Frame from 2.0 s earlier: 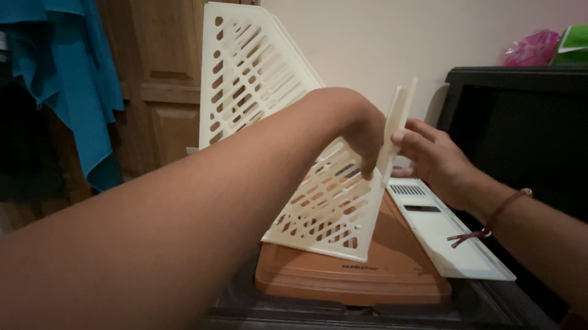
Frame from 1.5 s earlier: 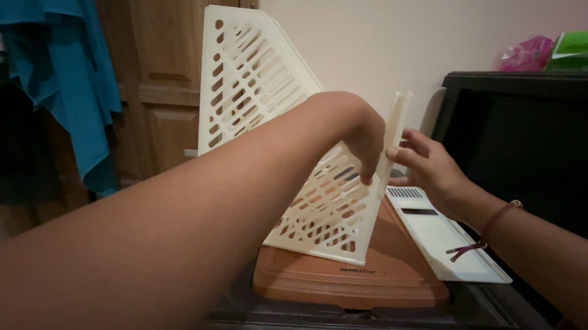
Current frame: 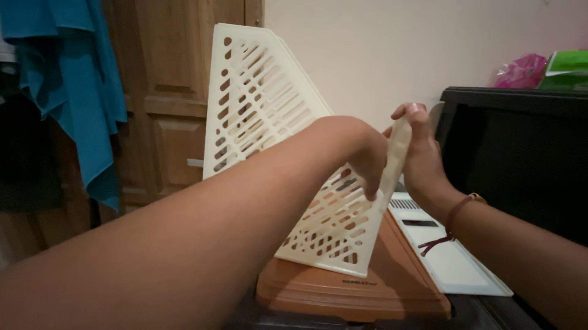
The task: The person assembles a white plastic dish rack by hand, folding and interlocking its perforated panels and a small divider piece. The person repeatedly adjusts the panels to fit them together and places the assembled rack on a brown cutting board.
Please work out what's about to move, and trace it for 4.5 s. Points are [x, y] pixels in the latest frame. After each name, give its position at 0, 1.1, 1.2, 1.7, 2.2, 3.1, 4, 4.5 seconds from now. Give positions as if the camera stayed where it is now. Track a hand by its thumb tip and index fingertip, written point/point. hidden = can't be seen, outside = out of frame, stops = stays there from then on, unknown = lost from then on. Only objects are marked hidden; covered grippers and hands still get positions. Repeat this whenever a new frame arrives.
white perforated plastic rack body: [320, 202] [318, 196] [317, 195] [320, 196] [310, 206] [304, 193] [267, 140] [273, 135]
short white plastic panel with label: [395, 160] [409, 166] [404, 164] [390, 215] [387, 206] [378, 210] [372, 217] [398, 164]
left hand: [367, 200]/[371, 184] [370, 202]/[383, 179] [369, 202]/[377, 181] [367, 203]/[364, 180] [363, 213]/[360, 198] [372, 167]/[369, 161] [359, 163]/[358, 156] [361, 168]/[365, 157]
right hand: [416, 108]/[391, 119] [436, 113]/[405, 119] [428, 115]/[397, 121] [402, 173]/[385, 159] [394, 165]/[372, 178] [390, 163]/[367, 171] [371, 180]/[376, 185] [396, 122]/[408, 126]

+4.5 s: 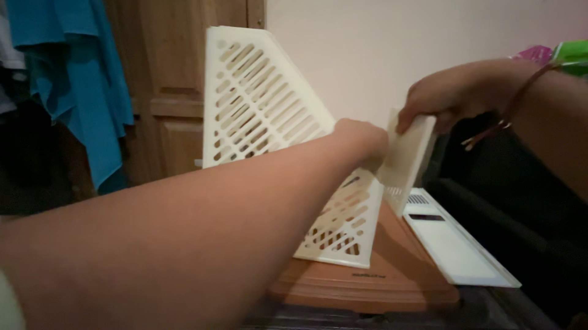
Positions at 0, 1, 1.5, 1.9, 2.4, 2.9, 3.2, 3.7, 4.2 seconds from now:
short white plastic panel with label: [405, 162] [408, 144] [407, 148] [402, 154] [406, 151] [402, 147] [397, 144] [396, 148] [396, 156]
right hand: [403, 121]/[414, 124] [415, 104]/[426, 113] [406, 113]/[420, 117] [405, 118]/[414, 121] [412, 115]/[421, 123] [402, 114]/[417, 118] [401, 111]/[410, 116] [398, 112]/[405, 118] [397, 122]/[411, 123]

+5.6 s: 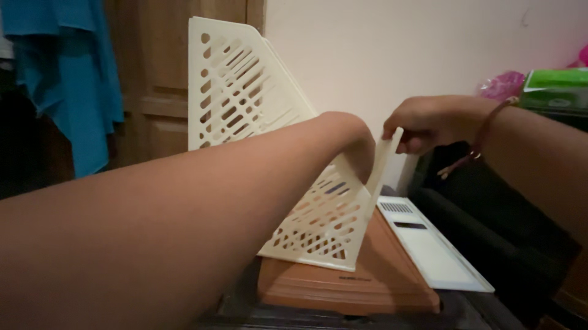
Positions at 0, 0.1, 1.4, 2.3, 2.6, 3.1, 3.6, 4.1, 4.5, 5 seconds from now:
white perforated plastic rack body: hidden hidden [279, 171] [270, 164] [285, 161] [297, 168] [302, 171] [303, 170] stops
short white plastic panel with label: [383, 170] [385, 169] [376, 163] [386, 163] [393, 170] [381, 174] [386, 164] [438, 63] [437, 156] [428, 155]
right hand: [388, 133]/[392, 145] [389, 133]/[394, 143] [372, 168]/[365, 155] [379, 166]/[378, 150] [375, 171]/[399, 154] [355, 175]/[392, 158] [362, 166]/[401, 147] [476, 23]/[461, 42] [443, 145]/[420, 142] [429, 147]/[412, 141]

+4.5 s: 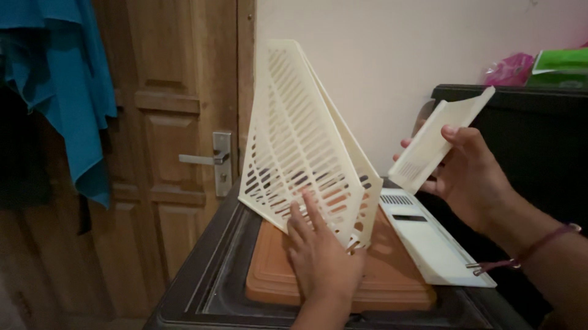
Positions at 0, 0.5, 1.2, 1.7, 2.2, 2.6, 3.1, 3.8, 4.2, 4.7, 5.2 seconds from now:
white perforated plastic rack body: [301, 160] [303, 159] [308, 156] [308, 157] [309, 156] [309, 156] [309, 156] [310, 160] [309, 161] [309, 161] [317, 159]
short white plastic panel with label: [436, 142] [427, 142] [400, 136] [395, 149] [400, 142] [399, 145] [396, 150] [395, 171] [390, 187] [385, 193] [381, 188]
left hand: [365, 244]/[300, 189] [364, 249]/[305, 190] [363, 252]/[307, 190] [364, 252]/[307, 190] [366, 252]/[308, 190] [365, 253]/[307, 190] [366, 255]/[308, 189] [368, 257]/[311, 194] [369, 256]/[312, 195] [367, 259]/[309, 195] [344, 250]/[310, 193]
right hand: [444, 131]/[419, 128] [429, 133]/[411, 127] [390, 126]/[400, 126] [385, 138]/[406, 137] [393, 131]/[403, 136] [388, 134]/[405, 136] [384, 142]/[406, 140] [383, 166]/[403, 154] [375, 184]/[398, 170] [369, 196]/[392, 169] [387, 184]/[405, 152]

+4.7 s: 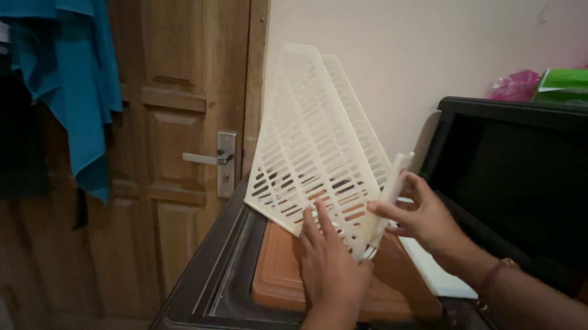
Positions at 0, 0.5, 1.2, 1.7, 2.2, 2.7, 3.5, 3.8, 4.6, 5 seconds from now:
white perforated plastic rack body: [314, 165] [321, 163] [325, 167] [333, 169] [350, 173] [322, 170] [320, 168] [320, 165] [335, 162] [335, 162]
short white plastic panel with label: [387, 200] [384, 195] [359, 193] [353, 221] [361, 219] [316, 209] [229, 194] [228, 185] [240, 170] [240, 170]
long white slotted plastic panel: [432, 264] [432, 264] [432, 264] [432, 264] [432, 264] [432, 264] [429, 250] [443, 218] [471, 227] [509, 229]
left hand: [367, 263]/[313, 198] [344, 253]/[313, 196] [322, 249]/[312, 195] [330, 203]/[326, 206] [360, 243]/[312, 194] [349, 232]/[266, 175] [241, 212]/[230, 156] [233, 205]/[231, 157] [381, 217]/[407, 164] [478, 256]/[509, 205]
right hand: [371, 201]/[395, 176] [390, 191]/[407, 160] [350, 168]/[345, 166] [348, 192]/[342, 191] [411, 210]/[394, 206] [360, 253]/[346, 226] [444, 256]/[465, 262] [461, 225]/[460, 236] [484, 217]/[468, 194] [516, 209]/[495, 184]

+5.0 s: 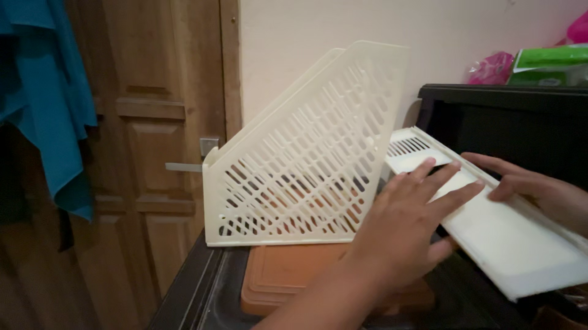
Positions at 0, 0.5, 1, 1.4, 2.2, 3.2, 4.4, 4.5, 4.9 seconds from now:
white perforated plastic rack body: [308, 163] [308, 163] [308, 163] [307, 160] [249, 167] [256, 235] [252, 246] stops
short white plastic panel with label: [207, 179] [207, 179] [207, 179] [200, 160] hidden hidden [76, 226] stops
long white slotted plastic panel: [478, 213] [468, 117] [466, 150] [471, 95] [410, 159] [411, 198] [396, 188] stops
left hand: [453, 241]/[478, 187] [443, 153]/[437, 157] [432, 97]/[408, 70] [314, 91]/[301, 82] [302, 59]/[278, 93] [304, 160]/[294, 183] [326, 173]/[303, 193] stops
right hand: [491, 189]/[470, 165] [452, 206]/[459, 176] [431, 181]/[433, 175] [500, 91]/[442, 104] [439, 143]/[388, 153] [415, 178]/[408, 206] [398, 160]/[397, 190] [398, 160]/[399, 189] [399, 165]/[399, 192]

